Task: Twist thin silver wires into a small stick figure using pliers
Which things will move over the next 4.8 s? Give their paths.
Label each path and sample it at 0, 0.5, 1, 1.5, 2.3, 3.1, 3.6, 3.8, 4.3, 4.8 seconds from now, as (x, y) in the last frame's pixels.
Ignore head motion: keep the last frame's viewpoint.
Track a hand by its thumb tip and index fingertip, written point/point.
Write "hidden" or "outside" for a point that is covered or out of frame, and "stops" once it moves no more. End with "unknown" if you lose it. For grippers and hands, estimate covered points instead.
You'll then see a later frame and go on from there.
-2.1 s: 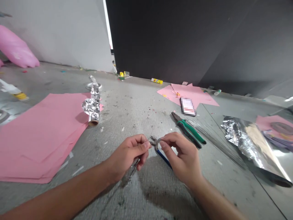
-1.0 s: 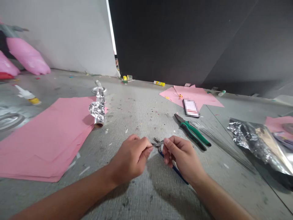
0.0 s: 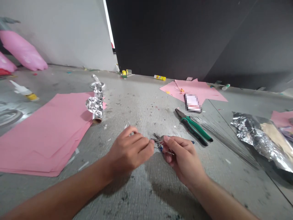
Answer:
twisted silver wire figure: (155, 146) (152, 145) (155, 147) (151, 142) (153, 141) (151, 142) (154, 145) (156, 146) (151, 137) (151, 140)
left hand: (148, 148)/(155, 149) (155, 146)/(156, 150) (156, 147)/(153, 153) (153, 144)/(153, 146) (152, 142)/(152, 142) (154, 145)/(154, 141) (151, 146)/(155, 144) (152, 148)/(156, 147) (148, 137)/(148, 140) (149, 139)/(149, 141)
right hand: (164, 136)/(164, 148) (164, 138)/(160, 141) (160, 146)/(161, 152) (160, 140)/(160, 145) (158, 139)/(156, 145) (162, 140)/(157, 141) (160, 142)/(159, 151) (159, 142)/(159, 151) (165, 139)/(162, 139) (168, 147)/(164, 145)

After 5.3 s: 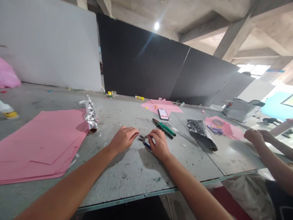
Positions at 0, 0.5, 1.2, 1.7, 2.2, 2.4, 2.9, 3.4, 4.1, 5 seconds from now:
left hand: (139, 134)/(139, 135) (140, 133)/(139, 135) (141, 136)/(141, 136) (138, 133)/(138, 133) (139, 133)/(139, 131) (139, 134)/(139, 135) (140, 135)/(139, 138) (141, 135)/(140, 138) (139, 135)/(139, 139) (141, 137)/(137, 143)
right hand: (149, 137)/(147, 136) (149, 135)/(147, 135) (148, 135)/(145, 136) (147, 134)/(146, 136) (148, 134)/(146, 135) (147, 134)/(146, 135) (145, 137)/(143, 138) (145, 136)/(143, 139) (148, 135)/(144, 136) (143, 140)/(142, 140)

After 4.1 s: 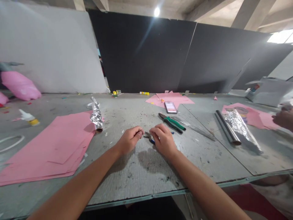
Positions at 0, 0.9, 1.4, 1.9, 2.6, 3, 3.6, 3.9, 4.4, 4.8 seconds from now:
twisted silver wire figure: (144, 133) (144, 135) (144, 137) (141, 131) (138, 128) (137, 128) (142, 106) (145, 94) (143, 93) (142, 90)
blue-handled pliers: (151, 139) (151, 139) (151, 139) (151, 139) (151, 139) (157, 134) (164, 123) (164, 101) (152, 74) (153, 71)
left hand: (142, 133)/(143, 136) (144, 134)/(141, 140) (143, 138)/(142, 140) (139, 130)/(139, 133) (135, 127)/(135, 133) (134, 127)/(134, 132) (134, 123)/(133, 128) (144, 96)/(142, 102) (142, 91)/(138, 98) (141, 90)/(142, 92)
right hand: (152, 132)/(148, 133) (147, 137)/(146, 137) (145, 138)/(145, 139) (150, 134)/(148, 135) (158, 147)/(158, 135) (159, 142)/(162, 137) (163, 127)/(165, 135) (160, 104)/(158, 104) (151, 88)/(151, 92) (153, 87)/(153, 91)

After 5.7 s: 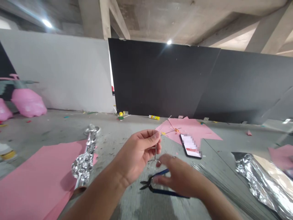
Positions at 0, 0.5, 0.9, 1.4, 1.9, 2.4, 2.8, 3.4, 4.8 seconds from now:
twisted silver wire figure: (156, 153) (161, 175) (160, 174) (176, 156) (172, 147) (171, 146) (172, 148) (169, 143) (153, 173)
left hand: (162, 134)/(161, 141) (178, 157)/(170, 165) (181, 158)/(170, 166) (177, 161)/(171, 163) (171, 150)/(168, 154) (169, 148)/(170, 150) (172, 150)/(171, 153) (167, 148)/(169, 154) (174, 154)/(172, 165)
right hand: (156, 177)/(157, 168) (181, 149)/(180, 144) (181, 149)/(177, 143) (182, 150)/(181, 148) (179, 144)/(182, 145) (179, 140)/(181, 142) (176, 146)/(176, 140) (177, 144)/(180, 134) (178, 155)/(180, 149)

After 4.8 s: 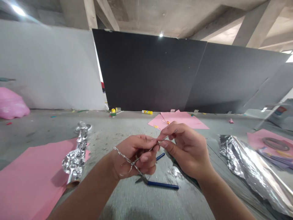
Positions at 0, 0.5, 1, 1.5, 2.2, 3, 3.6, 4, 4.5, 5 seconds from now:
twisted silver wire figure: (139, 158) (138, 158) (158, 132) (159, 135) (145, 153) (143, 153) (158, 131) (157, 131) (133, 126) (131, 122)
blue-handled pliers: (153, 176) (153, 176) (153, 176) (153, 176) (153, 176) (153, 176) (153, 176) (153, 176) (153, 176) (147, 164)
left hand: (158, 141)/(156, 150) (158, 140)/(154, 151) (161, 135)/(156, 145) (155, 137)/(158, 138) (157, 134)/(154, 146) (155, 133)/(154, 142) (156, 134)/(157, 139) (155, 137)/(159, 138) (137, 122)/(138, 128) (135, 121)/(136, 125)
right hand: (161, 141)/(163, 135) (162, 142)/(163, 127) (165, 132)/(173, 119) (160, 131)/(168, 123) (159, 135)/(162, 133) (156, 135)/(154, 137) (160, 129)/(162, 136) (159, 129)/(161, 138) (159, 198)/(147, 165) (153, 170)/(151, 166)

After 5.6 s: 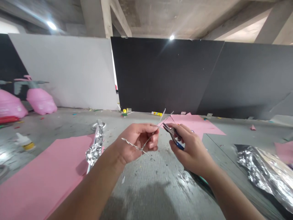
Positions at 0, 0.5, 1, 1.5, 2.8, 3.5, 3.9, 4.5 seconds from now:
twisted silver wire figure: (148, 140) (145, 148) (143, 150) (146, 149) (139, 123) (163, 127) (159, 121) (145, 113)
blue-handled pliers: (175, 137) (180, 141) (176, 141) (178, 142) (169, 141) (173, 139) (174, 140) (171, 139)
left hand: (158, 128)/(157, 133) (159, 137)/(158, 141) (159, 136)/(157, 141) (160, 136)/(159, 142) (155, 128)/(164, 127) (162, 123)/(166, 134) (162, 126)/(160, 133) (155, 120)/(154, 129)
right hand: (174, 144)/(166, 127) (178, 139)/(168, 128) (176, 139)/(170, 125) (178, 141)/(172, 134) (162, 143)/(166, 151) (170, 140)/(169, 142) (176, 140)/(171, 134) (167, 143)/(166, 137)

